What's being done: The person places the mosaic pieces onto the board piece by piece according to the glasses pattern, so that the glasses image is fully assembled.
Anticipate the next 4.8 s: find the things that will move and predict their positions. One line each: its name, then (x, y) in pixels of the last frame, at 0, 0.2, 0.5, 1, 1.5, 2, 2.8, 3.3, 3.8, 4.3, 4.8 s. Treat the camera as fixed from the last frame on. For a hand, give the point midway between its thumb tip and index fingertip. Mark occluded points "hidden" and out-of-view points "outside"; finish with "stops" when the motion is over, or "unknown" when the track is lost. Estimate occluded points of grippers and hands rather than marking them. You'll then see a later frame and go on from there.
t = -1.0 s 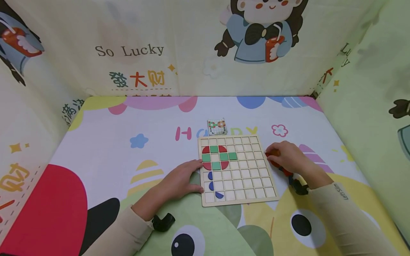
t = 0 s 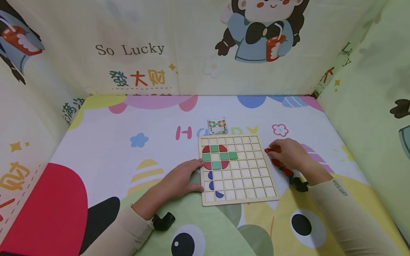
red quarter-circle tile: (268, 150) (268, 149) (268, 149) (268, 148) (267, 147) (268, 146) (251, 143) (242, 145) stops
right hand: (270, 152) (270, 151) (271, 149) (268, 149) (267, 149) (267, 149) (251, 142) (241, 146) (240, 146) (240, 145) (239, 149)

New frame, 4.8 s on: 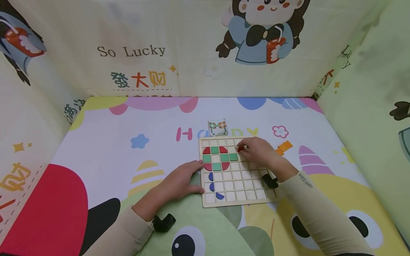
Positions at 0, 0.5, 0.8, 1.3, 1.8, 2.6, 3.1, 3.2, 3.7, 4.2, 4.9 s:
red quarter-circle tile: (276, 164) (276, 164) (276, 164) (275, 164) (274, 162) (269, 156) stops
right hand: (240, 151) (248, 146) (262, 145) (274, 156) (276, 157) (272, 155) (273, 158) (273, 157) (274, 155) (277, 153) (277, 154)

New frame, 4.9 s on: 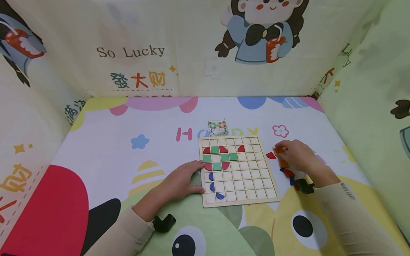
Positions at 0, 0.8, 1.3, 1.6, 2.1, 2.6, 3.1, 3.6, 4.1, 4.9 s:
orange square tile: (278, 150) (272, 149) (260, 147) (254, 148) (249, 147) stops
right hand: (278, 153) (273, 151) (261, 151) (254, 151) (250, 150) (248, 150) (249, 147) (270, 142) (284, 147) (281, 150)

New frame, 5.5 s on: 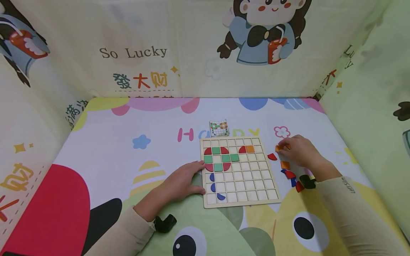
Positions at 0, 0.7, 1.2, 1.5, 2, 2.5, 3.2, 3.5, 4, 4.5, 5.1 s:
red quarter-circle tile: (272, 157) hidden hidden hidden hidden hidden (271, 156) (271, 156) (271, 155) (264, 155) (251, 162)
orange square tile: (279, 149) (258, 153) (246, 157) stops
right hand: (280, 151) (259, 156) (247, 161) (245, 161) (243, 161) (247, 156) (271, 156) (272, 157) (272, 157) (265, 158) (252, 165)

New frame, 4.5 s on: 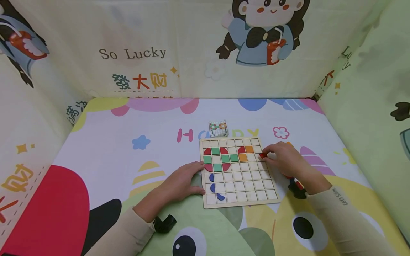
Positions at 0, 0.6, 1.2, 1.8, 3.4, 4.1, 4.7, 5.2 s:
red quarter-circle tile: (263, 155) (250, 162) (245, 164) stops
right hand: (264, 158) (251, 165) (247, 169) (245, 169) (250, 163) (274, 158) (290, 168) (289, 178)

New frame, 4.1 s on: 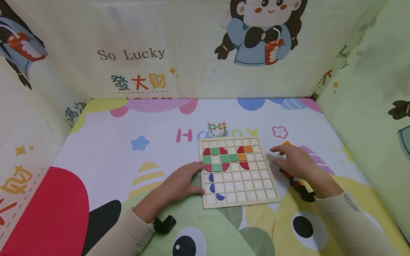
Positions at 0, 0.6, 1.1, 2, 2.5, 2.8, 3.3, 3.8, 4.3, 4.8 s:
red quarter-circle tile: (288, 175) (288, 175) (287, 173) (282, 170) (276, 160) (268, 154) (259, 149) (256, 148) stops
right hand: (273, 157) (290, 167) (288, 177) (283, 174) (275, 164) (268, 157) (259, 152) (257, 150) (258, 149) (261, 147)

